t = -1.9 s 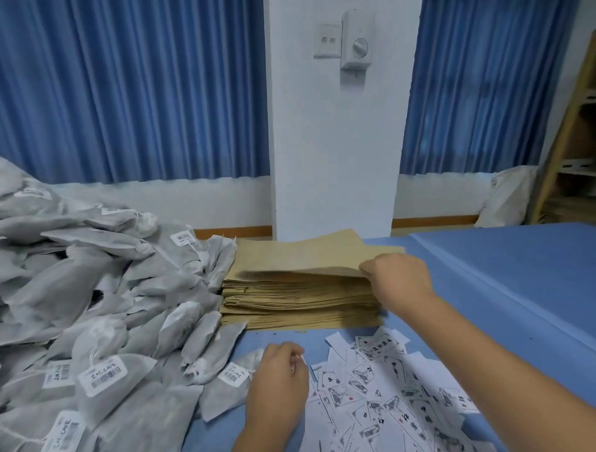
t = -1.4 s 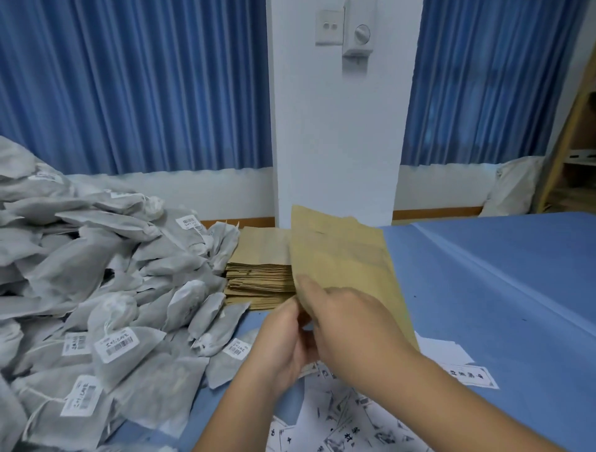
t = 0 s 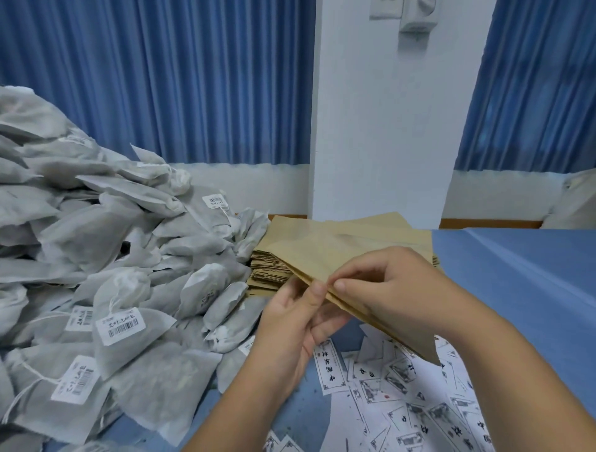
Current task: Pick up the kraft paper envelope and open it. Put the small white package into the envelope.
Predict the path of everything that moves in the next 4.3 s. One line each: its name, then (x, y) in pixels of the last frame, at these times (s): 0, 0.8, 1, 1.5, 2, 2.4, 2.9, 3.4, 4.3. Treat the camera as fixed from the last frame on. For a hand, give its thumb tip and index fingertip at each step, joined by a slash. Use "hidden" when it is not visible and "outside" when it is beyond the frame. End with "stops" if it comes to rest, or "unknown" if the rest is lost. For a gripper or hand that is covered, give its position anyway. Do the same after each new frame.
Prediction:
kraft paper envelope: (349, 266) (356, 266) (351, 270) (341, 268) (369, 287) (387, 286) (398, 286) (428, 282) (384, 276)
pair of small white packages: (231, 315) (231, 315) (231, 315) (231, 315) (231, 315) (238, 309) (246, 303) (352, 264) (356, 297)
left hand: (328, 275)/(328, 266) (336, 298)/(346, 275) (325, 300)/(345, 280) (312, 298)/(326, 276) (338, 320)/(335, 298) (305, 287)/(270, 276) (246, 314)/(244, 285) (323, 295)/(354, 259) (341, 299)/(337, 275)
right hand: (333, 284)/(324, 286) (341, 280)/(349, 289) (347, 266)/(353, 273) (312, 294)/(307, 267) (386, 247)/(362, 244) (384, 253)/(354, 243) (379, 259)/(351, 251) (383, 253)/(380, 267) (363, 262)/(340, 262)

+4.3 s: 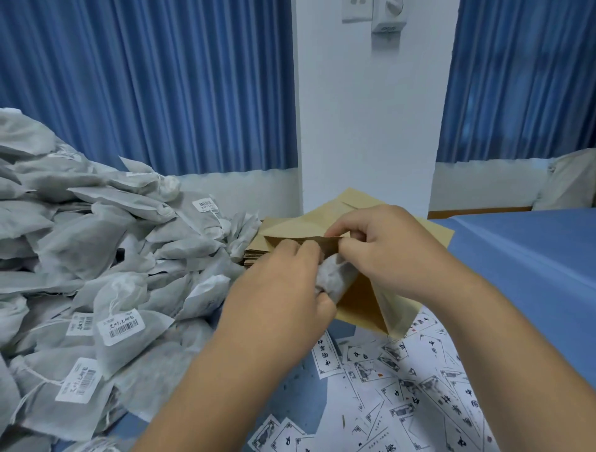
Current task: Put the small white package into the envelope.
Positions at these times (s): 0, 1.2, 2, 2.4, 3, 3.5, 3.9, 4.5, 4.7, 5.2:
kraft paper envelope: (363, 256) (354, 264) (355, 267) (357, 268) (378, 271) (344, 253) (338, 226) (327, 230) (326, 231) (312, 251)
pair of small white packages: (335, 275) (348, 283) (352, 288) (353, 289) (363, 300) (371, 304) (360, 301) (351, 316) (340, 318) (330, 320)
small white package: hidden (215, 264) (301, 336) (269, 311) (320, 232) (353, 260) (350, 258) (329, 274) (318, 267) (304, 270)
small white package: (226, 352) (226, 352) (280, 321) (271, 340) (332, 279) (340, 279) (346, 286) (326, 305) (321, 295) (293, 303)
left hand: (324, 280)/(319, 259) (228, 280)/(216, 256) (276, 361)/(289, 323) (248, 365)/(253, 331) (310, 297)/(309, 281) (348, 294)/(348, 270) (326, 286)/(338, 272) (343, 326)/(343, 282) (315, 291)/(318, 283) (300, 284)/(303, 285)
right hand: (343, 245)/(322, 247) (352, 223)/(334, 227) (355, 229)/(335, 234) (354, 231)/(335, 236) (352, 233)/(339, 245) (355, 222)/(335, 228) (341, 226)/(327, 233) (326, 237)/(308, 238) (323, 239)/(307, 235) (334, 344)/(293, 262)

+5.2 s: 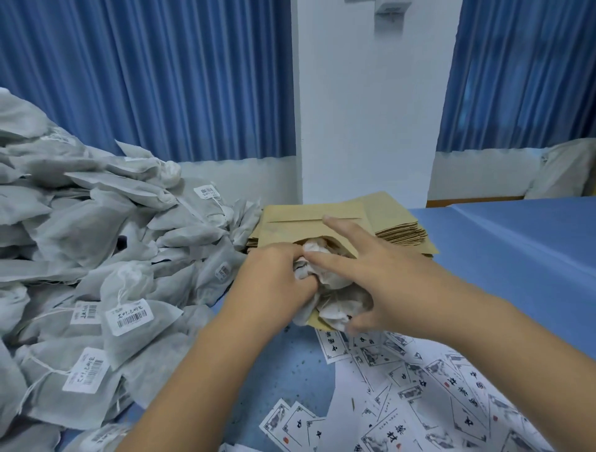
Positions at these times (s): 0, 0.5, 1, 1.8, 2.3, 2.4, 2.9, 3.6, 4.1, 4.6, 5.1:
kraft paper envelope: (321, 238) (325, 243) (336, 252) (375, 234) (321, 244) (334, 254) (333, 259) (336, 266) (346, 262) (324, 259) (327, 259)
small white package: (307, 289) (322, 290) (321, 285) hidden hidden hidden hidden hidden hidden hidden hidden
small white package: (154, 368) (154, 368) (154, 368) (154, 368) (154, 368) (154, 368) (154, 368) (230, 337) (336, 337) (346, 308) (353, 291)
left hand: (310, 271)/(311, 272) (325, 274)/(335, 275) (301, 252)/(317, 239) (313, 228)/(345, 218) (296, 232)/(321, 216) (292, 235)/(317, 220) (247, 331)/(231, 316) (244, 336)/(239, 297) (328, 333)/(331, 297) (340, 291)/(339, 282) (352, 280)/(356, 290)
right hand: (344, 330)/(303, 249) (333, 299)/(319, 263) (348, 291)/(341, 269) (353, 257)/(342, 235) (334, 242)/(321, 237) (345, 240)/(330, 194) (360, 233)/(329, 220) (361, 246)/(320, 237) (354, 245)/(321, 232) (355, 241)/(316, 229) (355, 228)/(326, 217)

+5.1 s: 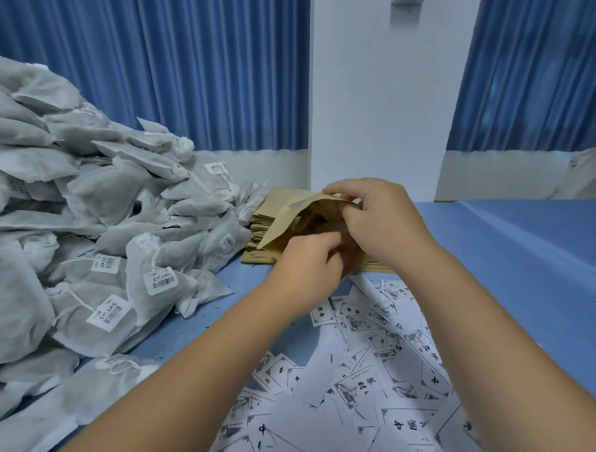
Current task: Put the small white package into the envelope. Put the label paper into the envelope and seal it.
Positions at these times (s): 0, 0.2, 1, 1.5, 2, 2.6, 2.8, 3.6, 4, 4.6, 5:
kraft paper envelope: (317, 228) (314, 240) (317, 245) (322, 237) (321, 236) (311, 293) (294, 393) (291, 384) (294, 366) (294, 367) (298, 358)
small white package: (331, 248) (336, 246) (339, 249) (348, 249) (348, 242) (338, 340) outside hidden hidden hidden hidden
printed white label paper: hidden hidden (320, 296) hidden hidden (286, 314) hidden hidden hidden hidden hidden
left hand: (338, 249)/(342, 259) (319, 291)/(325, 302) (300, 298)/(307, 303) (303, 267)/(311, 264) (323, 261)/(319, 270) (232, 293)/(282, 218) (214, 385)/(280, 299) (282, 386)/(279, 402) (261, 438)/(286, 417) outside/(287, 441) outside/(263, 415)
right hand: (344, 201)/(318, 190) (346, 206)/(317, 191) (349, 211)/(319, 199) (345, 212)/(314, 199) (349, 202)/(320, 187) (361, 242)/(312, 222) (343, 367)/(309, 348) (348, 434)/(322, 409) outside/(310, 424) outside (362, 443)/outside

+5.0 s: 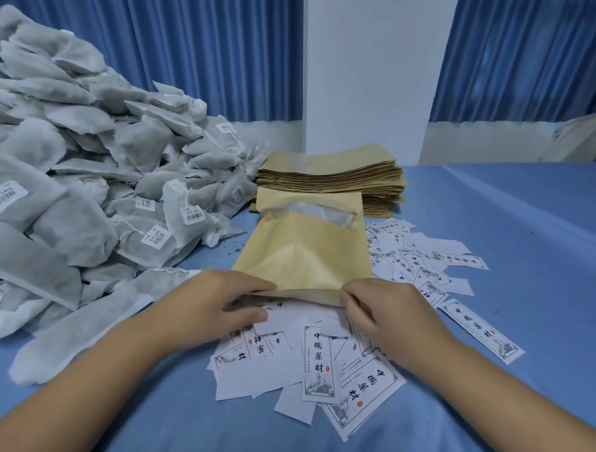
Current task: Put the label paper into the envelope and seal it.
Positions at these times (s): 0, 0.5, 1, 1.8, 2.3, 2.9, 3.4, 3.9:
kraft paper envelope: (305, 250) (297, 255) (299, 253) (299, 249) (306, 250) (319, 245) (352, 240) (492, 198)
left hand: (266, 311)/(282, 287) (228, 287)/(239, 278) (227, 282)/(230, 277) (263, 290)/(263, 281) (291, 297)/(292, 295) (293, 270)/(298, 271) (269, 261)/(256, 222) (426, 220)/(430, 217)
right hand: (348, 297)/(355, 313) (343, 324)/(348, 300) (373, 286)/(369, 288) (358, 306)/(349, 300) (343, 287)/(344, 297) (374, 250)/(373, 230) (402, 276)/(394, 241) (536, 255)/(545, 208)

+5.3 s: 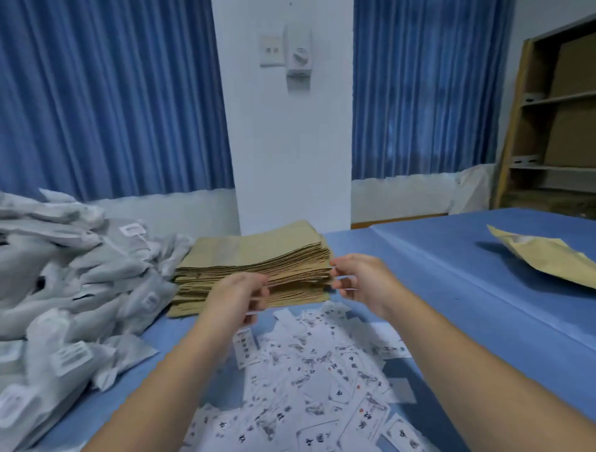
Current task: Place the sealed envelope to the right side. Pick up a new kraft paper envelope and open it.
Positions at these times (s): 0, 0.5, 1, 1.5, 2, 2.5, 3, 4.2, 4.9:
kraft paper envelope: (251, 247) (251, 247) (242, 250) (242, 265) (213, 300) (217, 287) (222, 285) (217, 259) (196, 294)
left hand: (263, 279)/(271, 282) (195, 353)/(206, 346) (192, 349)/(204, 343) (234, 341)/(214, 295) (203, 325)/(214, 316) (189, 319)/(207, 317) (180, 303)/(205, 297) (190, 324)/(197, 302) (176, 351)/(181, 333)
right hand: (335, 266)/(330, 266) (230, 307)/(223, 289) (266, 285)/(256, 270) (207, 256)/(208, 260) (155, 281)/(166, 254) (176, 341)/(177, 327) (186, 331)/(184, 308) (188, 285)/(193, 293) (197, 295)/(192, 297)

